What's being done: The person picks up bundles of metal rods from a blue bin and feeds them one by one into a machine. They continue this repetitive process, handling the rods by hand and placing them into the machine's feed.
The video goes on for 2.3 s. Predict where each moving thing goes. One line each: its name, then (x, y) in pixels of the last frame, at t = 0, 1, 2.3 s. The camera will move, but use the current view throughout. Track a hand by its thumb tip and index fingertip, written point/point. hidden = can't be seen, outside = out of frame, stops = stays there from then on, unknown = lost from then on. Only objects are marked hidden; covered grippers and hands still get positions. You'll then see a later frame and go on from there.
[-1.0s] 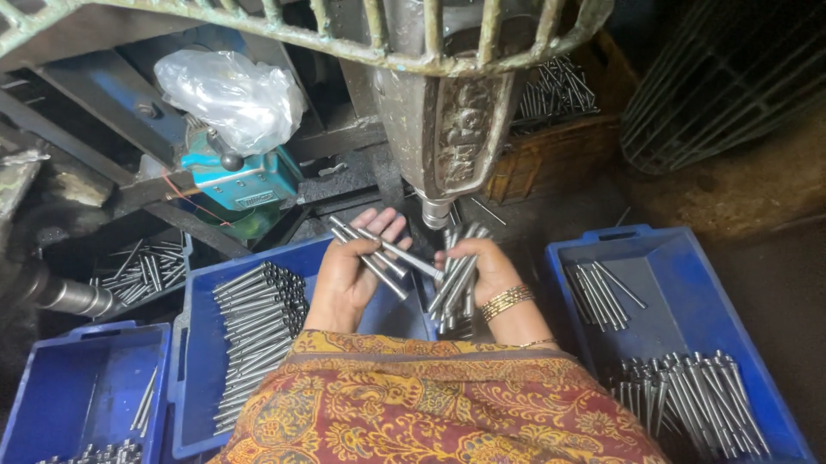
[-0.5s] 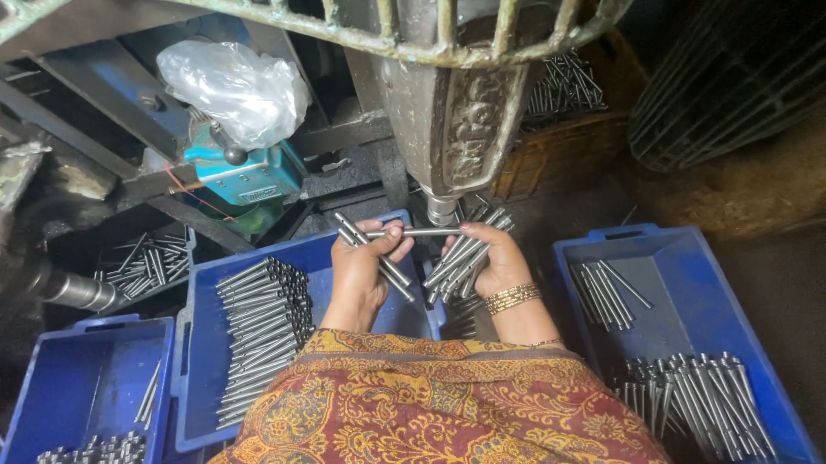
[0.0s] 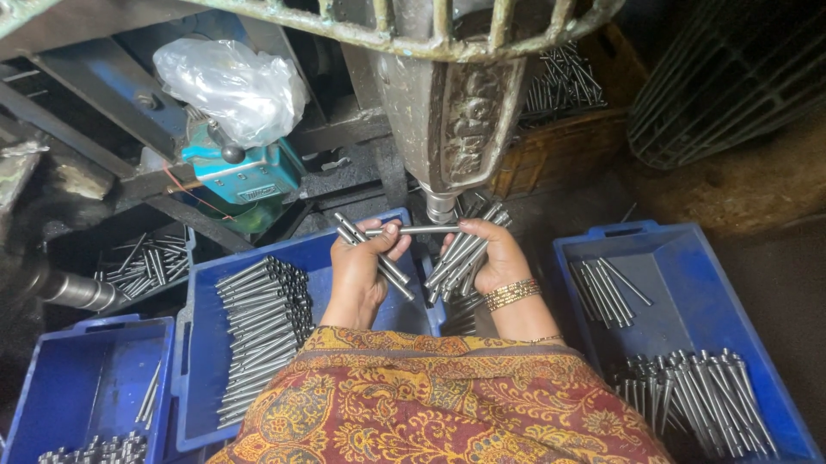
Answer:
large bundle of steel rods: (463, 254) (446, 265) (468, 254)
small bunch of steel rods: (374, 255) (372, 269) (395, 268)
left hand: (394, 225)/(379, 224) (409, 245)/(401, 240) (411, 230)/(413, 223)

